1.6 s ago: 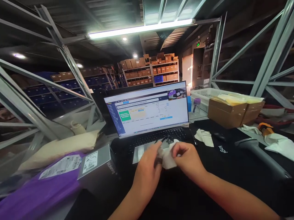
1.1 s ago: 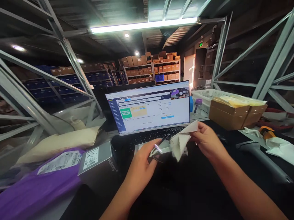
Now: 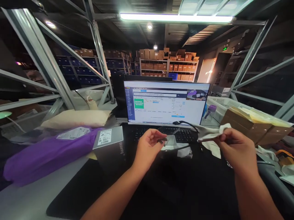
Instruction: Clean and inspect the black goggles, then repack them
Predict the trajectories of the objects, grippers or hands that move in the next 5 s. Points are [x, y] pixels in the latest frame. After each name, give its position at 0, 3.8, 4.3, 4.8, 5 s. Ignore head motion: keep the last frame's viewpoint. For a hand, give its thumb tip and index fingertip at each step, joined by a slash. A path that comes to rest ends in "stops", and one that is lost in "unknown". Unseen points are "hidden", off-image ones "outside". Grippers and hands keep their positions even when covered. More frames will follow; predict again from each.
black goggles with clear lenses: [183, 136] [176, 143] [176, 139] [178, 141] [172, 139]
white cleaning cloth: [211, 133] hidden hidden [178, 148] [174, 146]
left hand: [166, 142]/[162, 136] [175, 159]/[176, 137] [175, 157]/[174, 136] [173, 157]/[174, 137] [170, 151]/[171, 134]

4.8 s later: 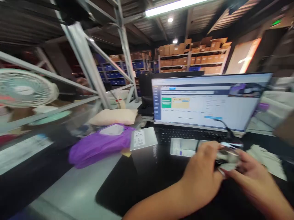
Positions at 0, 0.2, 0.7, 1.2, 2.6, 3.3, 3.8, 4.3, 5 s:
black goggles with clear lenses: [228, 153] [220, 149] [209, 141] [227, 148] [227, 157] [219, 149] [218, 147] [221, 148] [227, 147]
white cleaning cloth: [229, 162] [224, 159] [229, 158] [237, 163] [242, 173] hidden hidden [229, 159] [254, 170]
left hand: [223, 172]/[223, 147] [217, 164]/[217, 142] [209, 153]/[205, 135] [217, 160]/[215, 140] [214, 159]/[216, 143] [214, 159]/[211, 147] [212, 158]/[211, 151] [211, 156]/[213, 148] [200, 150]/[208, 140]
right hand: [219, 168]/[221, 155] [222, 163]/[226, 158] [250, 156]/[248, 156] [235, 178]/[249, 181] [247, 169]/[267, 174] unknown

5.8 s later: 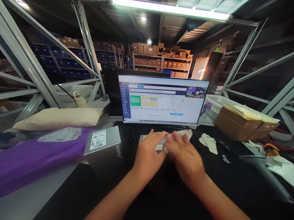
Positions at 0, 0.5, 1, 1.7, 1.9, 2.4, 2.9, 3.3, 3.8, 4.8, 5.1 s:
black goggles with clear lenses: [165, 147] [172, 146] [183, 152] [174, 151] [175, 149] [177, 149] [178, 152] [180, 150] [178, 156] [182, 159] [180, 158]
white cleaning cloth: [179, 136] [181, 154] [202, 149] [183, 164] [176, 160] [176, 162] [189, 154] [193, 153] [184, 164] [198, 168] [195, 167]
left hand: [163, 144]/[169, 136] [164, 145]/[171, 135] [169, 153]/[181, 146] [169, 153]/[174, 144] [174, 152]/[177, 151] [171, 153]/[176, 147] [168, 151]/[176, 144] [167, 151]/[177, 144] [174, 156]/[180, 150] [169, 156]/[179, 150] [170, 157]/[180, 152]
right hand: [176, 151]/[164, 144] [182, 141]/[173, 137] [209, 131]/[208, 132] [183, 159]/[188, 156] [176, 152]/[179, 150] [180, 154]/[187, 154] [195, 141]/[193, 142] [196, 143]/[189, 143] [177, 159]/[185, 154] [198, 172]/[206, 161] [189, 166]/[200, 163]

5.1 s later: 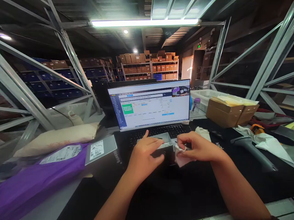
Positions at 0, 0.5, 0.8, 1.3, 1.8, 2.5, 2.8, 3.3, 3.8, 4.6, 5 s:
black goggles with clear lenses: [169, 151] [170, 152] [164, 150] [168, 151] [164, 153] [161, 148] [164, 149] [162, 133] [163, 139] [165, 136] [174, 132]
white cleaning cloth: [182, 155] [185, 156] [167, 155] [181, 154] [180, 158] [170, 156] [180, 157] [169, 145] [167, 151] [172, 155] [186, 149]
left hand: [160, 152]/[168, 145] [158, 152]/[165, 144] [161, 151]/[167, 145] [158, 151]/[165, 144] [155, 150]/[162, 142] [157, 149]/[162, 141] [156, 149]/[162, 135] [170, 155]/[154, 130] [165, 155]/[157, 134] [162, 148]/[162, 135] [157, 152]/[170, 142]
right hand: [177, 156]/[185, 151] [182, 156]/[191, 147] [167, 152]/[176, 151] [177, 153]/[184, 148] [178, 163]/[184, 151] [168, 151]/[179, 150] [175, 155]/[185, 151] [170, 142]/[177, 145] [171, 156]/[171, 159] [162, 151]/[174, 150] [180, 136]/[189, 134]

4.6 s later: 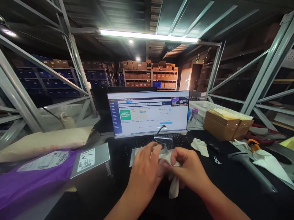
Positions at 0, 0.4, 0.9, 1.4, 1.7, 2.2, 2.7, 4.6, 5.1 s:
black goggles with clear lenses: [164, 149] [173, 144] [165, 144] [170, 142] [170, 142] [159, 144] [164, 145] [192, 160] [223, 177]
white cleaning cloth: [171, 171] [186, 165] [166, 159] [180, 163] [188, 146] [162, 139] [158, 164] [197, 161] [197, 161]
left hand: [160, 161]/[161, 147] [154, 166]/[169, 155] [157, 158]/[159, 150] [162, 160]/[166, 154] [161, 159]/[162, 153] [157, 155]/[159, 150] [154, 156]/[161, 152] [187, 156]/[190, 161] [206, 169]/[220, 182]
right hand: [161, 165]/[174, 166] [180, 150]/[189, 147] [164, 153]/[174, 155] [176, 144]/[183, 146] [187, 132]/[191, 131] [167, 159]/[156, 149] [168, 179]/[158, 176] outside outside

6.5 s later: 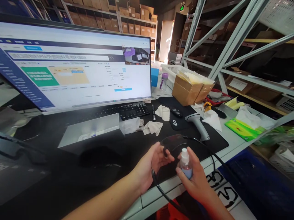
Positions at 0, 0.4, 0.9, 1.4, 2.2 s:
black goggles with clear lenses: [173, 147] [172, 148] [171, 149] [169, 147] [171, 152]
small spray bottle: [186, 165] [179, 164] [187, 160] [184, 157] [181, 153]
left hand: [159, 143]/[168, 152] [160, 145]/[169, 155] [160, 144]/[168, 155] [159, 143]/[166, 154] [163, 148]/[169, 160]
right hand: [181, 168]/[185, 148] [176, 167]/[172, 147] [182, 160]/[182, 143] unknown

